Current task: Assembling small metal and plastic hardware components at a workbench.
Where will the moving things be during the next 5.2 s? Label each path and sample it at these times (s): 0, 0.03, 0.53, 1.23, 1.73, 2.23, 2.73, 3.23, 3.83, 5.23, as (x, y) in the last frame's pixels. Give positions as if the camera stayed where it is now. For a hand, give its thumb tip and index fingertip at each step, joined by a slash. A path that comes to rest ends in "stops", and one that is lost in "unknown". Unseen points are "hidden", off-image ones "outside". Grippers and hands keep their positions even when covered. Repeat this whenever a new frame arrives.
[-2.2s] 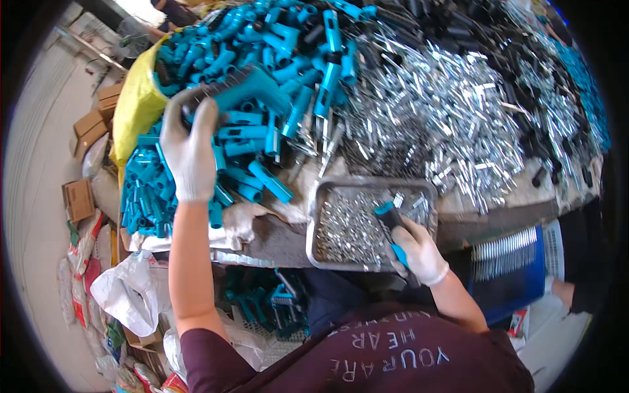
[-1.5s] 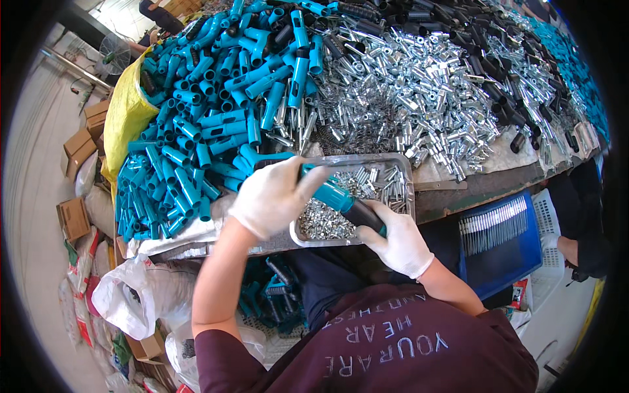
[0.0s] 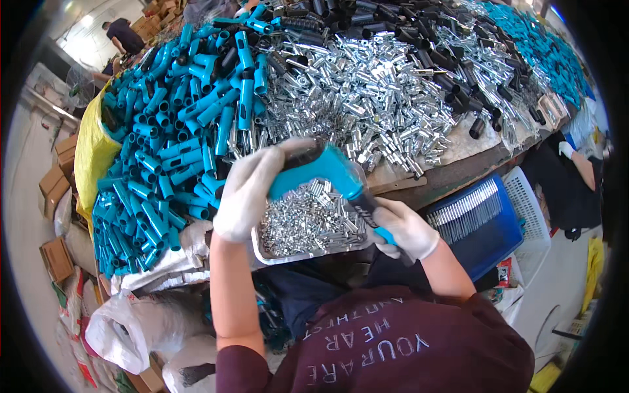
teal pistol handle with black grip: (316, 167) (314, 168) (310, 177) (366, 133) (517, 121) (521, 214) (496, 199) (479, 178) (478, 186) (528, 187)
teal barrel with black collar and steel tube: (374, 218) (372, 224) (361, 222) (403, 212) (469, 193) (456, 202) (431, 216) (418, 215) (421, 216) (450, 241)
threaded metal fitting: hidden hidden hidden hidden (376, 119) (367, 123) (354, 219) (339, 237) (349, 229) hidden
left hand: (276, 149)/(305, 147) (273, 148)/(298, 148) (284, 152)/(311, 148) (328, 106)/(323, 124) (371, 129)/(361, 128) (364, 125)/(358, 123) (341, 223)/(340, 215) (341, 242)/(339, 223) (346, 246)/(352, 212) (382, 284)/(399, 261)
right hand: (362, 235)/(351, 241) (372, 224)/(360, 230) (359, 216)/(348, 226) (432, 215)/(376, 217) (462, 204)/(433, 204) (432, 189)/(411, 177) (397, 222)/(384, 205) (381, 232)/(366, 216) (387, 219)/(371, 208) (382, 272)/(378, 238)

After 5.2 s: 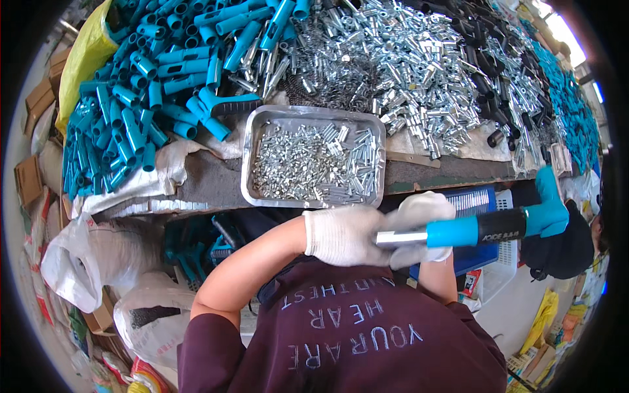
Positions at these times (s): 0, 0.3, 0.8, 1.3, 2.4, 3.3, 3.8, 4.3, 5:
teal pistol handle with black grip: (547, 208) (520, 225) (410, 204) (370, 214) hidden hidden (362, 234) (202, 267) hidden
teal barrel with black collar and steel tube: (464, 231) (421, 243) (352, 217) hidden hidden hidden hidden (230, 255) hidden
left hand: (382, 256)/(403, 236) (372, 251)/(384, 223) (322, 235)/(325, 231) (317, 211)/(320, 205) (346, 230)/(348, 213) (339, 244)/(350, 229) (352, 237)/(348, 225) (226, 275)/(217, 259) (248, 162)/(236, 139)
right hand: (390, 242)/(396, 205) (367, 257)/(366, 233) (401, 227)/(390, 230) (370, 224)/(373, 219) (336, 212)/(336, 199) (372, 238)/(364, 233) (373, 231)/(362, 233) (328, 209)/(317, 218) (388, 182)/(390, 185)

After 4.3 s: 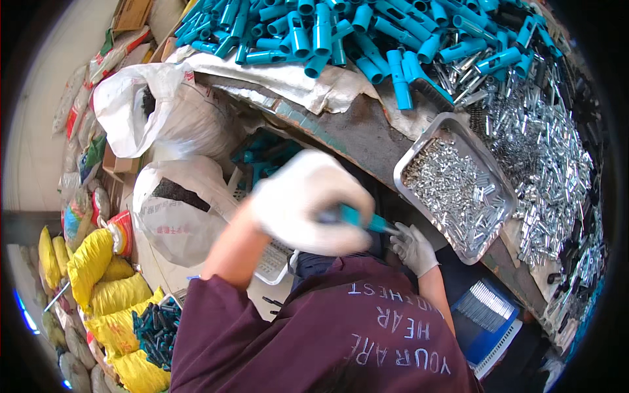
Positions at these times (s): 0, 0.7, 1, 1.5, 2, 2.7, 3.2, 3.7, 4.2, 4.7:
steel tray of small fasteners: (455, 187) (458, 187) (456, 208) (474, 191) (477, 181) stops
machined steel tube: hidden hidden hidden hidden hidden hidden hidden (388, 114) (379, 126) (474, 195)
left hand: (356, 238)/(359, 218) (415, 146)/(416, 118) (419, 159)/(423, 132) (445, 143)/(448, 120) (449, 133)/(446, 111) (472, 91)/(470, 89) (493, 86)/(494, 74) (388, 121)/(383, 111) (384, 125)/(380, 121) (460, 202)/(471, 189)
right hand: (413, 226)/(398, 226) (484, 249)/(479, 251) (494, 242)/(509, 228) (519, 213)/(524, 205) (521, 203)/(525, 197) (515, 232)/(517, 228) (517, 241)/(522, 236) (582, 260)/(580, 266) (587, 260)/(586, 267) (524, 240)/(532, 224)

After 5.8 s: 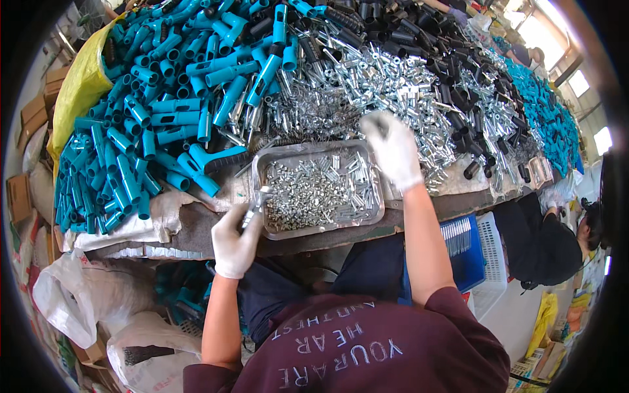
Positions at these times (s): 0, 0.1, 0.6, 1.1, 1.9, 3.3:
machined steel tube: (255, 207) (239, 202) (243, 205) (308, 252) (233, 199) (317, 234)
metal plunger rod: (371, 106) (370, 100) (354, 60) (328, 239) hidden (349, 221)
long thin steel pin: hidden hidden hidden hidden (441, 243) (339, 239)
left hand: (261, 217)/(259, 213) (243, 209)/(247, 212) (250, 213)/(251, 213) (319, 263)/(311, 231) (227, 201)/(238, 206) (325, 252)/(318, 252)
right hand: (363, 127)/(362, 126) (362, 98)/(367, 100) (345, 66)/(346, 65) (319, 250)/(314, 240) (439, 241)/(444, 240) (368, 212)/(357, 213)

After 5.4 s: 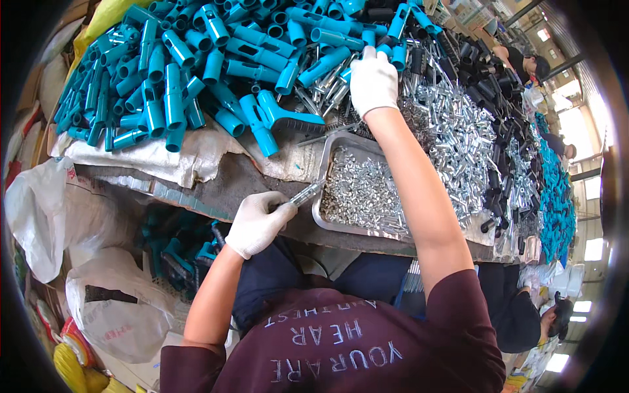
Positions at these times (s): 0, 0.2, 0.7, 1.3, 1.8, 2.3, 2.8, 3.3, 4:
machined steel tube: (303, 196) (290, 199) (343, 234) (354, 244) hidden hidden hidden hidden hidden
slotted teal plastic sleeve: (352, 72) (373, 110) (393, 225) (374, 241) (344, 198) (347, 198) (349, 198) (362, 198) (386, 207)
left hand: (290, 207)/(289, 215) (283, 208)/(283, 216) (335, 244)/(326, 240) (370, 253)/(372, 237) (338, 217)/(334, 197) (343, 216)/(338, 198) (345, 214)/(338, 197) (356, 213)/(356, 201) (381, 225)/(377, 202)
right hand: (359, 71)/(361, 71) (356, 113)/(372, 99) (413, 215)/(408, 210) (392, 231)/(379, 232) (368, 206)/(378, 197) (378, 210)/(379, 206) (372, 209)/(379, 205) (392, 204)/(392, 201) (392, 210)/(384, 202)

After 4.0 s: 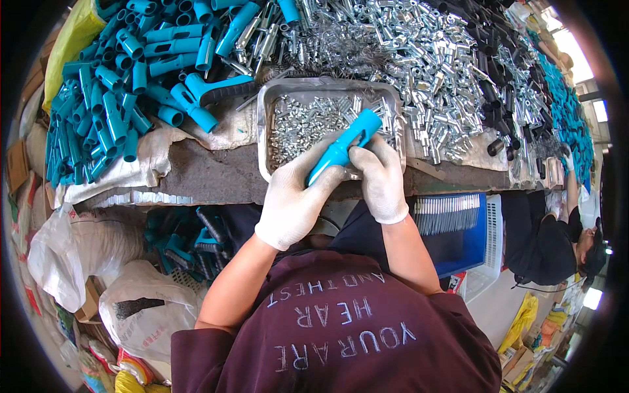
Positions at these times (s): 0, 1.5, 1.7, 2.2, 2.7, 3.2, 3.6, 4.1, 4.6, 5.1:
machined steel tube: hidden (366, 216) (367, 217) (376, 219) (374, 231) (368, 196) (464, 174) (478, 165) (391, 241) hidden
slotted teal plastic sleeve: (345, 146) (353, 157) (357, 157) (369, 156) (370, 153) (392, 144) (499, 159) (503, 155) (371, 190) hidden
short black plastic collar: (495, 146) (495, 146) (495, 146) (495, 146) (495, 146) (495, 146) (495, 146) (410, 149) (292, 162) (325, 162)
left hand: (337, 170)/(332, 143) (352, 164)/(342, 160) (357, 156)/(349, 159) (327, 141)/(322, 138) (364, 153)/(357, 154) (384, 188)/(367, 211) (384, 190)/(377, 218) (367, 203)/(366, 225) (303, 139)/(304, 144) (339, 129)/(323, 136)
right hand: (354, 149)/(345, 142) (363, 163)/(350, 141) (361, 165)/(349, 142) (387, 149)/(362, 154) (384, 149)/(365, 166) (408, 149)/(385, 139) (503, 162)/(492, 155) (510, 154)/(503, 148) (392, 185)/(363, 183) (325, 170)/(328, 136)

